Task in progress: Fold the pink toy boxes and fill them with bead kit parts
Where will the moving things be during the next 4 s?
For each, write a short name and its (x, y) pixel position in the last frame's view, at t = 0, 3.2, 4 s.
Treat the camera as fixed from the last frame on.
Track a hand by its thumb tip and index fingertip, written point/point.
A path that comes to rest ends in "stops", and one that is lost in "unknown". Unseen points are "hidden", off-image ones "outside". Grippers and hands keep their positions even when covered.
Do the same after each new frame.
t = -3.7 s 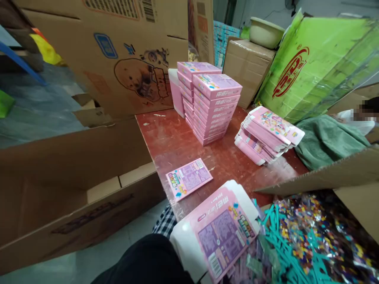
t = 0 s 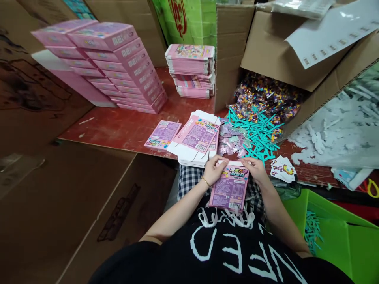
pink toy box: (230, 185) (199, 159) (232, 176)
left hand: (228, 159)/(226, 161) (204, 171)/(197, 166) (231, 188)/(218, 173)
right hand: (241, 161)/(238, 161) (289, 219)/(293, 222) (234, 137)/(238, 138)

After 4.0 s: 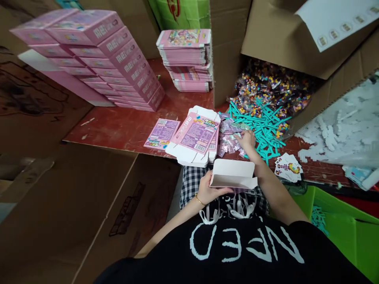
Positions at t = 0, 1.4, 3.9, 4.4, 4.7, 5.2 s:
pink toy box: (234, 177) (200, 136) stops
bag of colorful beads: hidden (256, 162) (245, 166) (241, 168) stops
white pattern card: (289, 166) (289, 166) (265, 158) (243, 156) (241, 152) (240, 152)
teal plastic tool: hidden hidden hidden hidden (269, 141) (254, 149)
small pastel packet: (239, 137) (249, 147) hidden hidden hidden hidden
left hand: (232, 191)/(219, 174) (240, 172)/(249, 163) (243, 156)/(244, 160) (245, 162)/(242, 157) (245, 155)/(243, 152) (247, 163)/(238, 152)
right hand: (237, 134)/(241, 134) (259, 142)/(259, 147) (270, 153)/(270, 153) (266, 140)/(265, 137) (261, 143)/(263, 137) (249, 152)/(264, 141)

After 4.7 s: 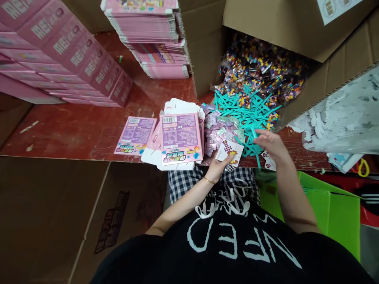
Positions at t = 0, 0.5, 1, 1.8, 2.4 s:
pink toy box: (181, 138) (181, 138) (180, 139) (198, 175) (220, 189)
white pattern card: (230, 153) (228, 155) (187, 85) hidden hidden
teal plastic tool: (258, 136) (243, 147) (198, 87) (208, 142) hidden
left hand: (234, 156)/(231, 149) (236, 165)/(227, 152) (190, 149)/(152, 125) (202, 175)/(184, 161) (219, 175)/(207, 162)
right hand: (250, 140)/(252, 131) (238, 152)/(253, 138) (191, 82)/(201, 68) (206, 147)/(198, 141) (219, 171)/(212, 160)

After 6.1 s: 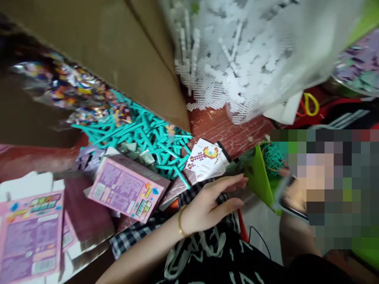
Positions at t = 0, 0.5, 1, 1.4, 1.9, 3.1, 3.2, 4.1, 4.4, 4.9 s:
smartphone: hidden (283, 158) (277, 160) (277, 156) (275, 158) (274, 164) (274, 164) (270, 163) (296, 145) (284, 106)
left hand: (236, 205)/(244, 178) (260, 180)/(258, 164) (256, 181)/(255, 165) (257, 179)/(255, 164) (257, 181)/(255, 165) (254, 184)/(254, 169) (253, 184)/(253, 168) (254, 188)/(255, 181) (251, 197)/(257, 180) (206, 221)/(213, 208)

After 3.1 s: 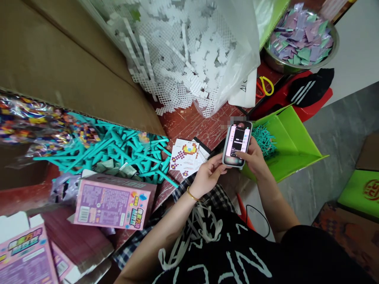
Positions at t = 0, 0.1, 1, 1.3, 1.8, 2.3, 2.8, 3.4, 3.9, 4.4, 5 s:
pink toy box: (114, 203) (114, 203) (114, 203) (114, 203) (114, 203) (114, 203) (107, 213) outside outside outside outside
smartphone: (236, 144) (236, 144) (237, 144) (254, 124) (242, 93) (231, 107) (198, 181) stops
left hand: (228, 166)/(229, 154) (228, 166)/(229, 153) (233, 170)/(233, 164) (231, 178)/(232, 162) (197, 210)/(202, 198) (161, 244)/(164, 229) (127, 245)/(102, 235) outside outside outside outside
right hand: (235, 153)/(241, 137) (234, 154)/(241, 137) (225, 156)/(242, 141) (239, 134)/(260, 122) (238, 97)/(258, 83) (236, 105)/(238, 96) (87, 216)/(101, 188) outside unknown

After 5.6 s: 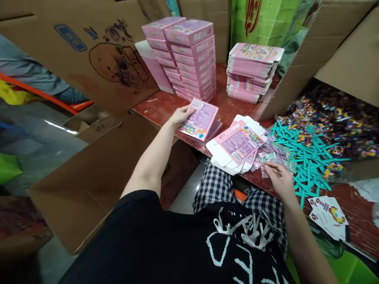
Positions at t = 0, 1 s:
pink toy box: (199, 118) (205, 123)
pink toy box: (238, 144) (264, 199)
left hand: (196, 104)/(196, 107) (256, 197)/(258, 188)
right hand: (266, 168)/(265, 165) (287, 185)/(308, 173)

